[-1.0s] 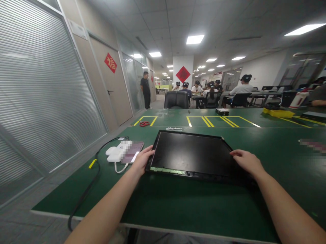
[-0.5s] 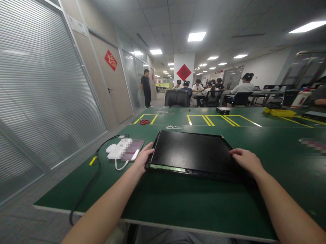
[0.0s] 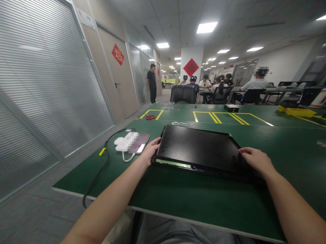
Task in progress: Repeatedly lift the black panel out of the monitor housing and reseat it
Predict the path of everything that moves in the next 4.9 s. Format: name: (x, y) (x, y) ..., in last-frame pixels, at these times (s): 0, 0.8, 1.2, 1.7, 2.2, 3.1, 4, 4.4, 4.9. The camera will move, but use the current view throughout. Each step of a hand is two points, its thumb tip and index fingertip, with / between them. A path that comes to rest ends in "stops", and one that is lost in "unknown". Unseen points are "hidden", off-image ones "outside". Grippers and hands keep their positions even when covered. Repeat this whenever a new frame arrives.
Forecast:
thin black display panel: (199, 148) (201, 149) (200, 148) (202, 146) (206, 141) hidden hidden hidden (267, 142)
left hand: (164, 144)/(160, 138) (166, 146)/(165, 143) (170, 149)/(167, 144) (168, 148)/(167, 141) (166, 144)/(164, 135) (170, 154)/(168, 145) (166, 153)/(167, 148) (167, 153)/(167, 148) (168, 153)/(167, 149)
right hand: (243, 154)/(238, 153) (242, 154)/(238, 153) (242, 154)/(238, 153) (244, 151)/(245, 148) (250, 145)/(246, 144) unknown

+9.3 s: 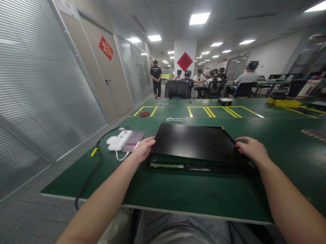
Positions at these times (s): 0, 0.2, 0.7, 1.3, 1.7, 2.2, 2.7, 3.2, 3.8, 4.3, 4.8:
left hand: (157, 143)/(157, 136) (157, 143)/(157, 136) (157, 143)/(157, 136) (157, 144)/(155, 139) (157, 147)/(156, 144) (155, 146)/(156, 144) (150, 146)/(156, 143) (152, 149)/(158, 143) (154, 146)/(154, 143) (152, 147)/(155, 145) (155, 145)/(158, 142)

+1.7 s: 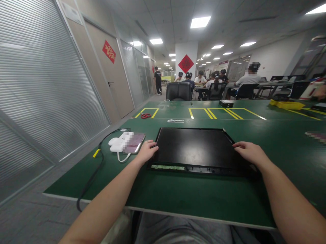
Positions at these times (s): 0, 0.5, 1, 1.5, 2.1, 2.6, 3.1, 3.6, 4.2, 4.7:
left hand: (159, 148)/(157, 146) (156, 148)/(157, 146) (151, 147)/(157, 145) (154, 150)/(159, 145) (155, 148)/(155, 144) (154, 149)/(156, 146) (156, 147)/(159, 144) (157, 143)/(155, 138) (159, 141)/(156, 137) (161, 146)/(160, 140)

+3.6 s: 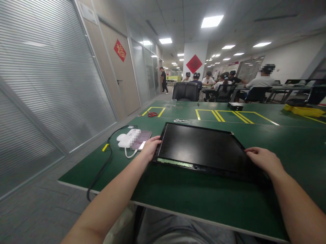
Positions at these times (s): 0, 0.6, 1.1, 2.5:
thin black display panel: (202, 146) (201, 146) (201, 145) (224, 131)
left hand: (163, 142)/(161, 136) (166, 140)/(163, 136) (168, 145)/(167, 139) (157, 133)/(160, 131)
right hand: (248, 153)/(245, 153) (247, 153)/(243, 153) (246, 154)/(242, 153) (270, 144)/(271, 140)

